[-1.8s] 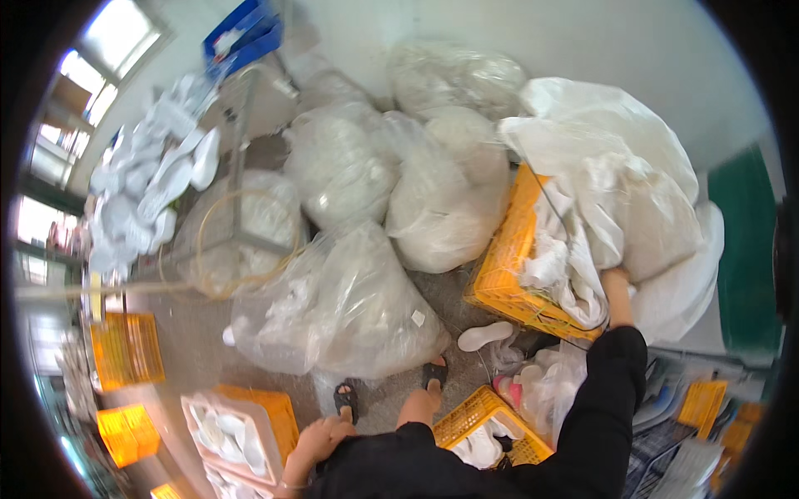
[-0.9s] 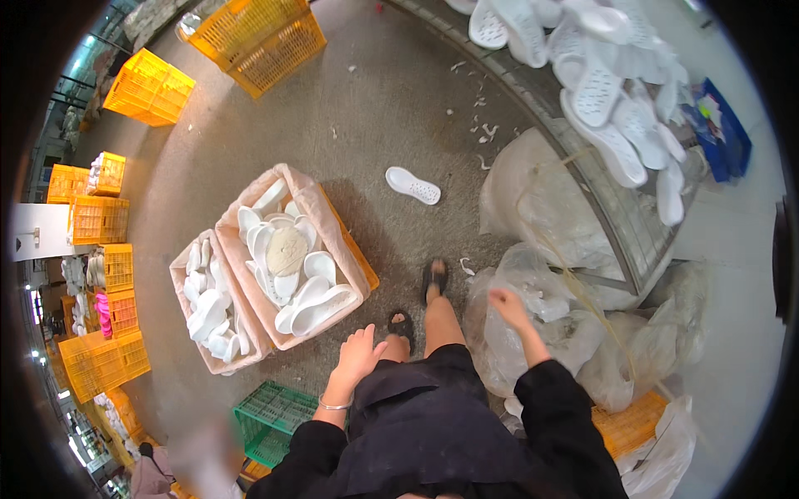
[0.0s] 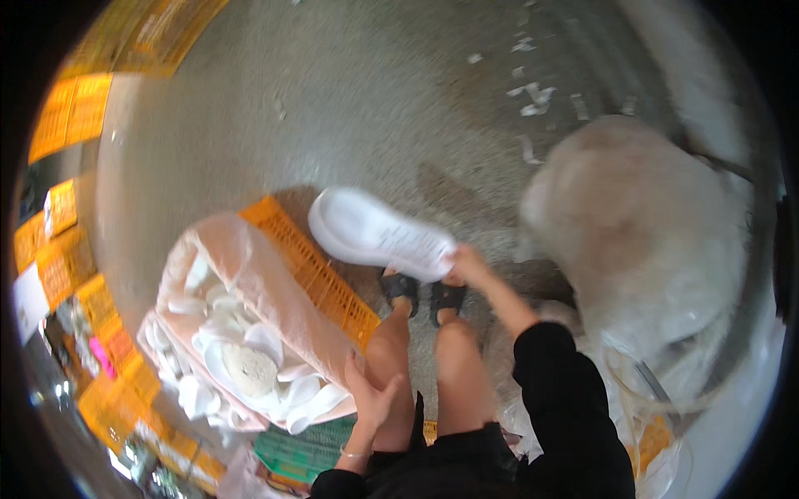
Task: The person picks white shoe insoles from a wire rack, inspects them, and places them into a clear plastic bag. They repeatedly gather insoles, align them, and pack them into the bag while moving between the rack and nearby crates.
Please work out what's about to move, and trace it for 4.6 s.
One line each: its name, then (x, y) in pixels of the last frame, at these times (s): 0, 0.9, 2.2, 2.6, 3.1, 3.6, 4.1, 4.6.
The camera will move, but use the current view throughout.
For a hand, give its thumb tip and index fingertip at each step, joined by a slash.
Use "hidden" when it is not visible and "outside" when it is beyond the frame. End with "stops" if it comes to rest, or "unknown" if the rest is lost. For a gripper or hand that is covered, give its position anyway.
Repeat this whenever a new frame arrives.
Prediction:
white perforated insole: (381, 235) (745, 333) hidden hidden hidden hidden hidden hidden
right hand: (443, 257)/(442, 263) (669, 426)/(669, 424) (687, 337)/(701, 329) (706, 297)/(714, 283) (732, 281)/(740, 267) unknown

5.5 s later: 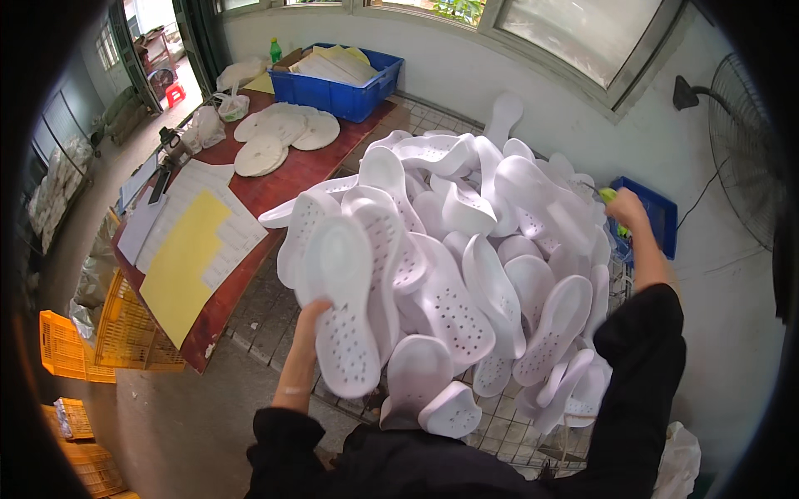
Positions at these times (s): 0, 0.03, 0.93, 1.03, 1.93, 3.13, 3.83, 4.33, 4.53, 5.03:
white perforated insole: (342, 303) (345, 296) (301, 311) (302, 316) (410, 338) (444, 363) (444, 380) (476, 352) (486, 347) (478, 324)
green air blow gun: (609, 197) (600, 189) (488, 436) (596, 380) (492, 451) (575, 411) stops
left hand: (322, 303)/(336, 297) (328, 294)/(340, 289) (283, 308)/(289, 306) (289, 319)/(293, 315) (387, 353)/(396, 338) (479, 421)/(478, 400) (484, 414)/(491, 401) (487, 409)/(488, 392) (473, 397)/(460, 375) (477, 385)/(468, 353)
right hand: (595, 199)/(605, 197) (591, 192)/(600, 190) (516, 431)/(508, 420) (577, 409)/(578, 398) (522, 463)/(524, 452) (507, 401)/(502, 403) (513, 384)/(509, 392) (504, 395)/(500, 390) (517, 398)/(522, 391) (504, 387)/(508, 386)

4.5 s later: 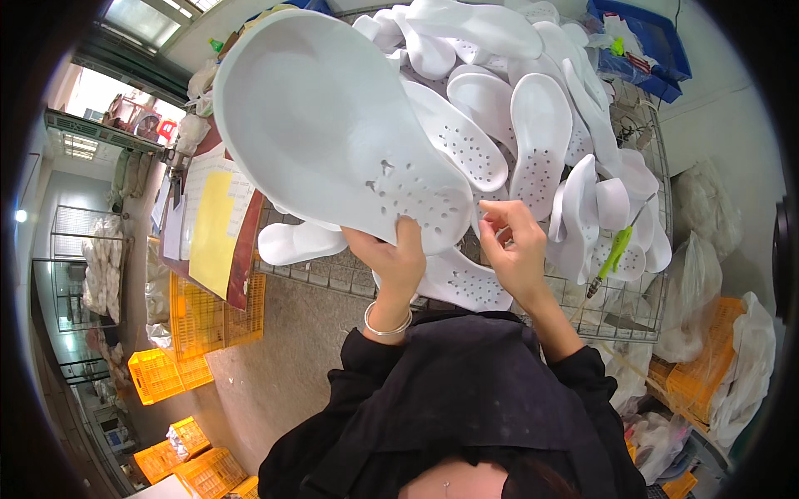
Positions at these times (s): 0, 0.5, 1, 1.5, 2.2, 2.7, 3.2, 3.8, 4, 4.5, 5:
white perforated insole: (350, 143) (366, 136) (327, 162) (312, 229) (438, 66) stops
large clear plastic bag: hidden hidden hidden hidden hidden hidden hidden (597, 375) (597, 375) (597, 365) (634, 401)
left hand: (402, 217)/(367, 191) (397, 200)/(366, 166) (360, 209)/(335, 178) (345, 279)/(325, 251) (358, 101)/(346, 106) (350, 104)/(347, 108) (346, 108)/(347, 104) (313, 95)/(307, 93) (286, 120)/(277, 119) (522, 350)/(528, 346) (601, 417)/(613, 406)
right hand: (485, 220)/(487, 209) (476, 214)/(477, 210) (451, 231)/(461, 232) (422, 290)/(433, 296) (516, 202)/(512, 199) (530, 256)/(525, 253) (530, 266)/(526, 262) (533, 353)/(532, 349) (558, 398)/(553, 398) (595, 378)/(597, 377) (651, 460)/(648, 458)

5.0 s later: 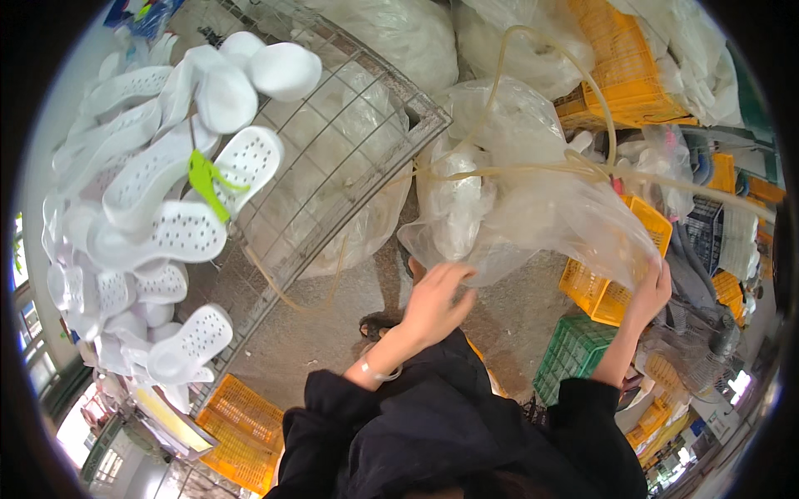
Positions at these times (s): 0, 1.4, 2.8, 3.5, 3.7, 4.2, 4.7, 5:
large clear plastic bag: (531, 206) (317, 403) (333, 430) (288, 471) (325, 415) (312, 488) (296, 491) (243, 494)
left hand: (470, 293)/(473, 266) (406, 451)/(404, 446) (404, 432)/(384, 444) (331, 497)/outside (416, 435)/(410, 431) outside outside (299, 487)/(300, 482)
right hand: (645, 255)/(639, 253) (380, 353)/(376, 350) (306, 376)/(307, 372) (188, 409)/(177, 417) (312, 319)/(313, 318) (220, 402)/(215, 401) (221, 414)/(225, 411) (195, 448)/(194, 447)

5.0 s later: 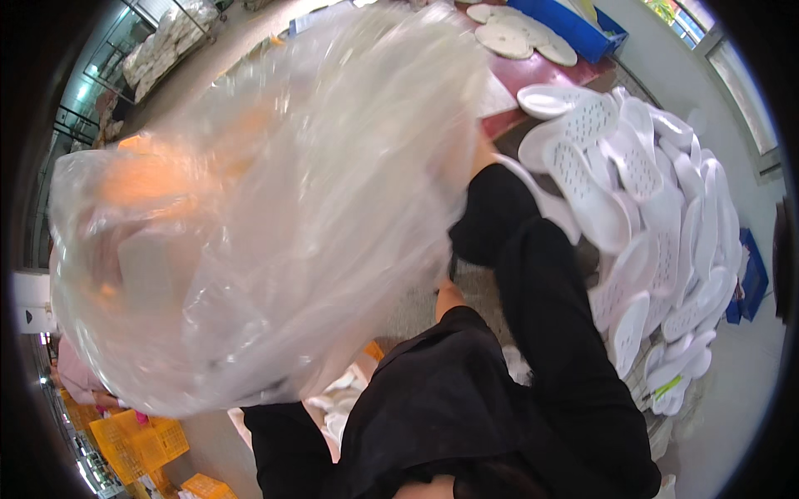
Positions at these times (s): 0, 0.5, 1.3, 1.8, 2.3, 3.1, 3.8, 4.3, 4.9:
green air blow gun: (667, 387) (667, 387) (667, 387) (653, 433) (628, 412) (750, 203) (727, 161) (651, 454) (645, 410)
large clear plastic bag: (275, 225) (443, 92) (460, 79) stops
white perforated insole: (542, 200) (542, 200) (542, 200) (542, 200) (542, 200) (542, 200) (525, 196) (528, 200) (534, 190)
left hand: (260, 306)/(259, 298) (313, 231)/(318, 239) (504, 244)/(518, 236) (564, 309)/(554, 282) (586, 281)/(578, 278) (555, 261)/(538, 252) (528, 224)/(516, 226) (525, 206)/(511, 210) (521, 239)/(518, 219)
right hand: (389, 143)/(381, 133) (573, 30)/(572, 22) (625, 400)/(627, 400) (641, 430)/(631, 433) (617, 418)/(615, 423) (749, 225)/(749, 226) (727, 182)/(728, 187) (647, 448)/(647, 454) (519, 257)/(531, 238)

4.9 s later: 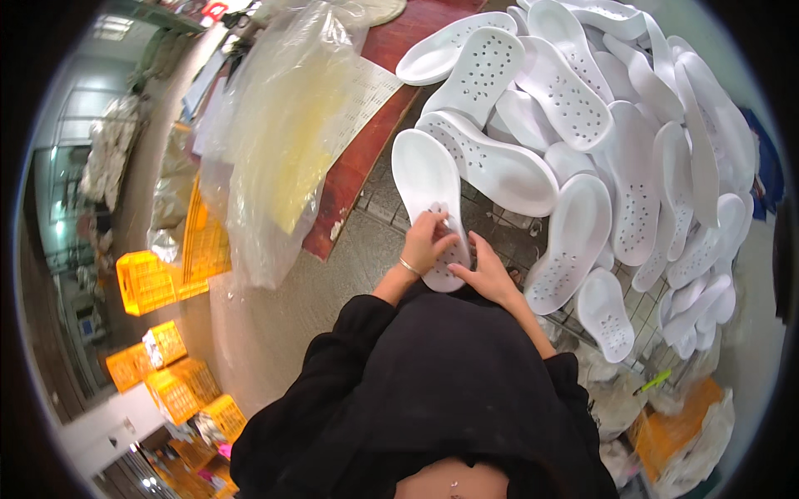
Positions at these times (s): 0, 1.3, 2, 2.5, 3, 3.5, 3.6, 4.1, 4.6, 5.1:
white perforated insole: (431, 206) (309, 207) (237, 240) (224, 426) (233, 460) outside outside outside outside outside
left hand: (457, 238)/(448, 217) (358, 288)/(353, 293) (317, 260)/(325, 260) (277, 419)/(278, 410) (334, 437)/(338, 440) (328, 427)/(333, 422) (324, 461)/(329, 458) (348, 468)/(347, 465) outside outside
right hand: (456, 265)/(469, 232) (388, 254)/(370, 213) (315, 234)/(311, 207) (229, 390)/(215, 394) (228, 434)/(224, 439) (277, 487)/(280, 490) (285, 493)/(287, 495) outside outside outside

